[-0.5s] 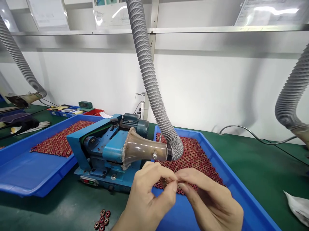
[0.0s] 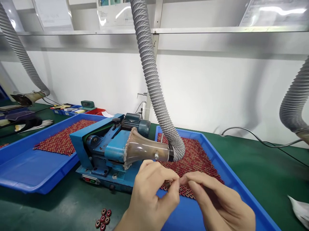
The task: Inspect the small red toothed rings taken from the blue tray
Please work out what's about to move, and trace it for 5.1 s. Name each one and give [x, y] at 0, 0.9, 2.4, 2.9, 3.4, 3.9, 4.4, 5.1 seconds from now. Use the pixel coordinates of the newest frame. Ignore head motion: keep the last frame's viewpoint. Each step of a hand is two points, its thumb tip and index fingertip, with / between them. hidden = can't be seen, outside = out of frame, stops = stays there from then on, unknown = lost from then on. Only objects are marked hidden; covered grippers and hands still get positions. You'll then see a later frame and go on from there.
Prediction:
small red toothed ring with copper windings: hidden hidden [181, 184] [183, 184] [184, 184] [177, 180] [170, 175] [168, 179]
left hand: [169, 173]/[178, 186] [172, 173]/[180, 183] [171, 179]/[179, 188] [172, 176]/[183, 186] [175, 183]/[182, 193] [177, 166]/[176, 172] [154, 157]/[158, 165] [157, 158]/[159, 163]
right hand: [189, 177]/[183, 184] [191, 169]/[190, 198] [180, 181]/[180, 185] [188, 171]/[187, 195] [187, 179]/[184, 189] [176, 176]/[181, 173] [173, 171]/[171, 168] [170, 176]/[169, 173]

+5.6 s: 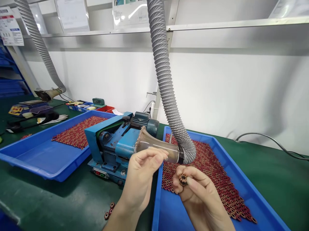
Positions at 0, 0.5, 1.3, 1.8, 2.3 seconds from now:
left hand: [170, 156]/[169, 160] [188, 175]/[189, 178] [171, 160]/[177, 167] [174, 162]/[177, 170] [183, 181]/[193, 185]
right hand: [187, 177]/[185, 172] [190, 173]/[184, 166] [183, 177]/[182, 171] [180, 178]/[182, 179] [179, 177]/[182, 164]

